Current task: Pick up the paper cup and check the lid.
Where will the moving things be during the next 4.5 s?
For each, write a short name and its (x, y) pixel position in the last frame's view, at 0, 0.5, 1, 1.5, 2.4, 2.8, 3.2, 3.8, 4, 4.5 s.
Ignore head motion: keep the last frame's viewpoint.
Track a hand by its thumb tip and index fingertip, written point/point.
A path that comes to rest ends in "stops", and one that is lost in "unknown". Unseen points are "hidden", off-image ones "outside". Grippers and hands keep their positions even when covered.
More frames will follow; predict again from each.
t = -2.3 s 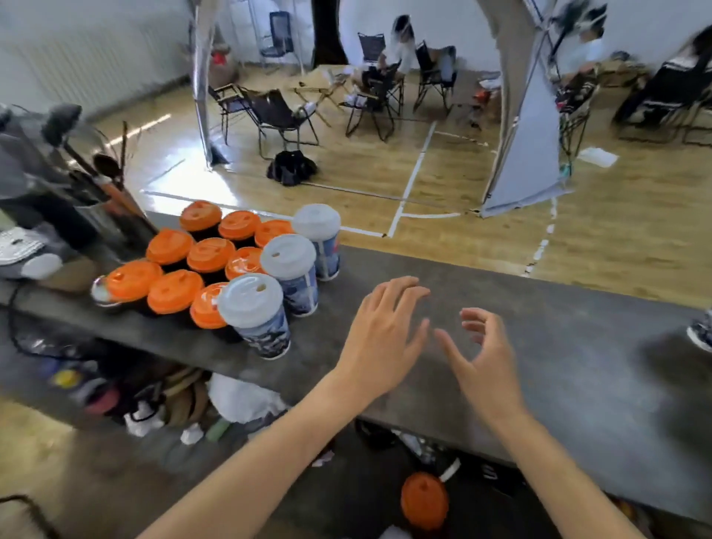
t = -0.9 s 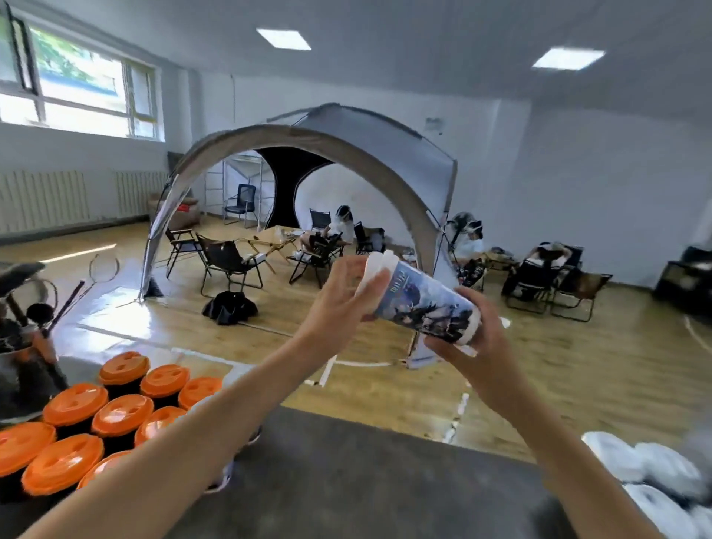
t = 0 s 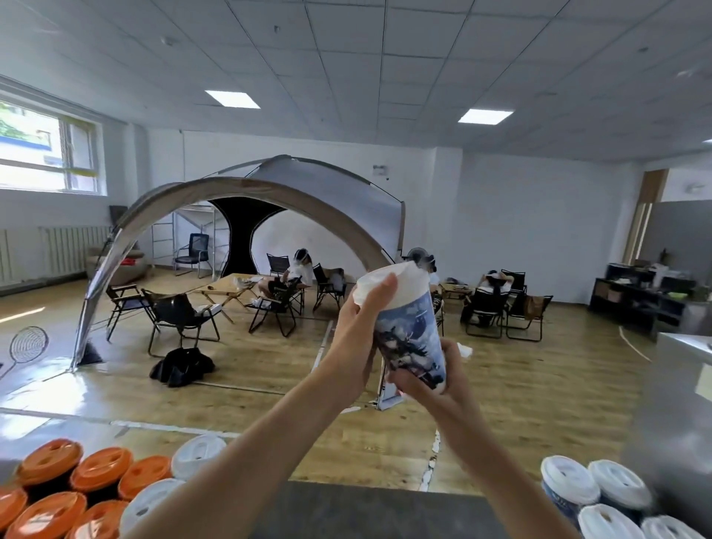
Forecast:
blue printed paper cup with white lid: (405, 326) (414, 334) (419, 341) (409, 347) (414, 349) (421, 349) (418, 349) (406, 355) (404, 353) (414, 346)
left hand: (397, 281)/(403, 282) (422, 333)/(406, 282) (423, 322)/(400, 287) (425, 315)/(399, 298) (425, 305)/(409, 299) (421, 304)/(420, 306) (413, 301)/(410, 310) (406, 308)/(398, 328) (415, 303)/(398, 324) (425, 301)/(404, 295)
right hand: (391, 375)/(411, 344) (456, 338)/(407, 345) (464, 343)/(416, 338) (450, 339)/(408, 347) (449, 348)/(428, 349) (469, 346)/(422, 357) (463, 342)/(421, 354) (448, 352)/(415, 355) (447, 346)/(409, 354) (453, 341)/(412, 348)

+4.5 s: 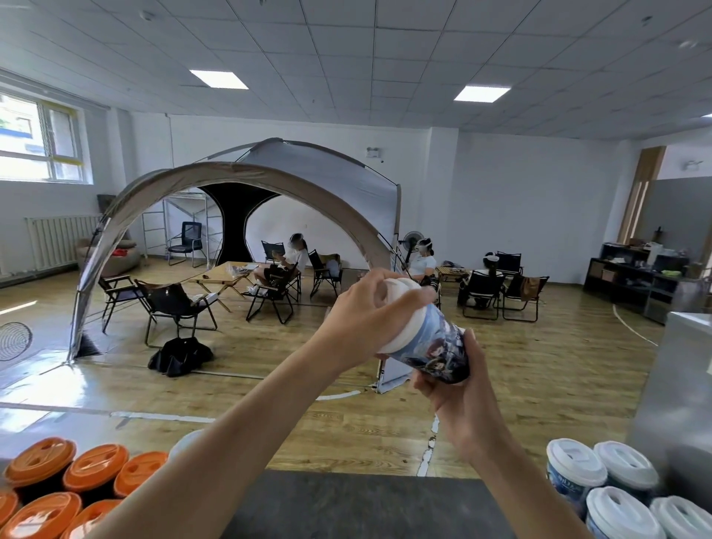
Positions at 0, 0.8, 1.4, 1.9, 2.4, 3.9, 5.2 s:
blue printed paper cup with white lid: (423, 335) (426, 342) (424, 339) (413, 333) (415, 335) (439, 340) (397, 353)
left hand: (434, 285)/(409, 279) (441, 289)/(411, 294) (443, 296)/(421, 273) (416, 277)/(393, 276) (426, 279)/(399, 276) (411, 368)/(382, 307) (392, 304)/(376, 304)
right hand: (465, 327)/(418, 335) (460, 351)/(423, 337) (455, 349)/(412, 341) (448, 346)/(401, 346) (451, 352)/(395, 369) (462, 327)/(448, 330) (395, 403)/(411, 369)

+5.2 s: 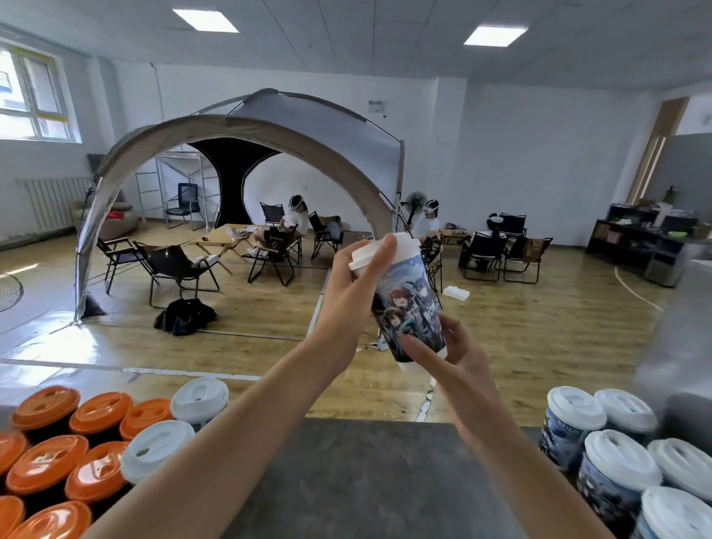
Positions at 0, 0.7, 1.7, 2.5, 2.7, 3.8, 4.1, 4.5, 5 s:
blue printed paper cup with white lid: (403, 298) (416, 312) (572, 457) (517, 449) (510, 439) (517, 423) stops
blue printed paper cup with white lid: (158, 455) (158, 455) (158, 455) (158, 455) (158, 455) (158, 455) (158, 455) (158, 455) (165, 473)
left hand: (398, 243)/(380, 249) (425, 273)/(405, 260) (600, 447)/(577, 401) (539, 484)/(521, 428) (530, 466)/(510, 415) (479, 476)/(469, 449) (404, 517)/(395, 486) (212, 508)/(203, 492) (180, 487)/(152, 458)
right hand: (400, 348)/(417, 316) (416, 358)/(429, 326) (563, 506)/(573, 473) (513, 493)/(535, 463) (508, 475)/(526, 451) (516, 476)/(520, 465) (431, 495)/(433, 479) (297, 522)/(299, 504) (298, 534)/(301, 515)

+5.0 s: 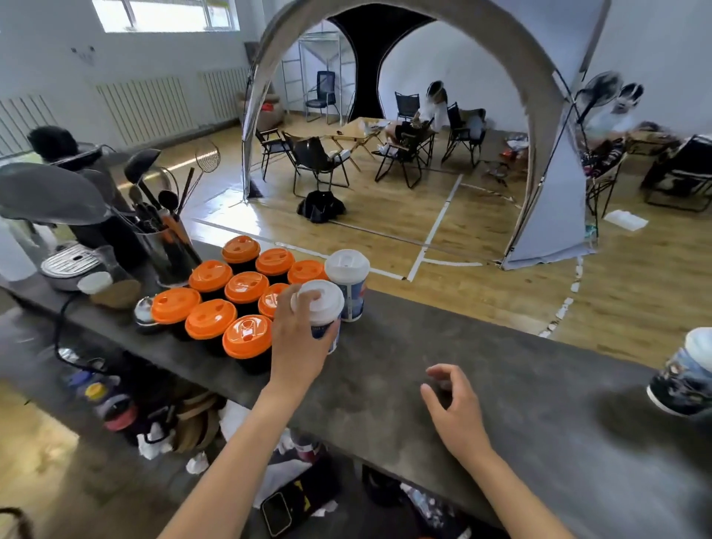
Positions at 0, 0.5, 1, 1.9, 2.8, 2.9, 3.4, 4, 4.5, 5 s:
blue printed paper cup with white lid: (320, 313) (432, 283) (580, 200) (603, 165) (604, 175) (616, 174) (625, 167) (626, 146) (644, 156) (636, 154)
left hand: (334, 325)/(316, 298) (443, 270)/(416, 241) (613, 106)/(562, 129) (629, 58)/(644, 97) (675, 63)/(622, 101) (694, 54)/(639, 99) (684, 53)/(660, 82) (675, 31)/(654, 70) (708, 54)/(698, 57) (706, 55)/(707, 55)
right hand: (422, 389)/(427, 376) (489, 293)/(491, 285) (595, 240)/(611, 213) (687, 174)/(603, 184) (694, 177)/(590, 192) outside/(593, 187) (710, 185)/(598, 192) (694, 162)/(603, 183) outside/(613, 187) outside/(595, 176)

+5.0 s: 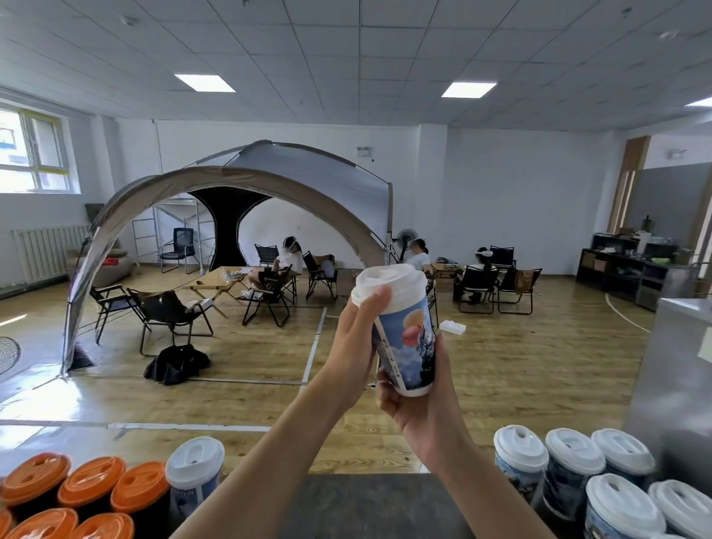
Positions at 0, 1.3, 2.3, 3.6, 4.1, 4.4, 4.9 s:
blue printed paper cup with white lid: (400, 329) (401, 332) (409, 339) (413, 339) (415, 344) (414, 338) (410, 331)
left hand: (396, 294)/(404, 284) (390, 299)/(408, 289) (409, 300)/(412, 300) (402, 299)/(412, 296) (414, 311)/(409, 295) (421, 313)/(409, 291) (400, 288)/(407, 286)
right hand: (433, 335)/(377, 353) (426, 332)/(379, 354) (440, 339)/(392, 354) (444, 339)/(397, 351) (443, 342)/(396, 361) (444, 340)/(399, 352) (447, 338)/(397, 350)

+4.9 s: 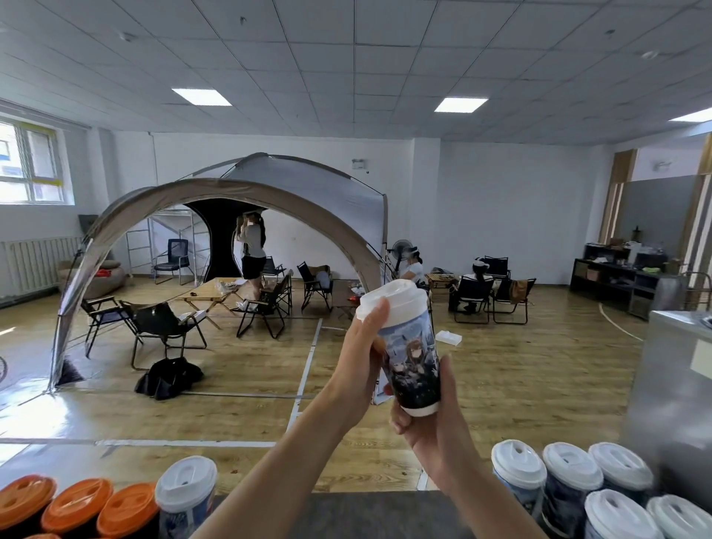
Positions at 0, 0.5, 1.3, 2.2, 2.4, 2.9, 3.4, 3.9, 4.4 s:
blue printed paper cup with white lid: (405, 347) (408, 349) (411, 356) (433, 349) (412, 344) (417, 348) (398, 350) (409, 350) (402, 346)
left hand: (395, 305)/(401, 302) (402, 310)/(404, 303) (398, 308)/(406, 312) (423, 408)/(391, 344) (433, 414)/(398, 354) (418, 416)/(385, 348) (386, 295)/(391, 303) (407, 307)/(398, 300) (402, 305)/(392, 300)
right hand: (442, 354)/(392, 366) (442, 357)/(388, 378) (438, 359)/(396, 394) (451, 330)/(446, 320) (388, 341)/(417, 303) (410, 344)/(433, 311) (409, 375)/(392, 366) (436, 364)/(388, 364) (428, 360)/(391, 373)

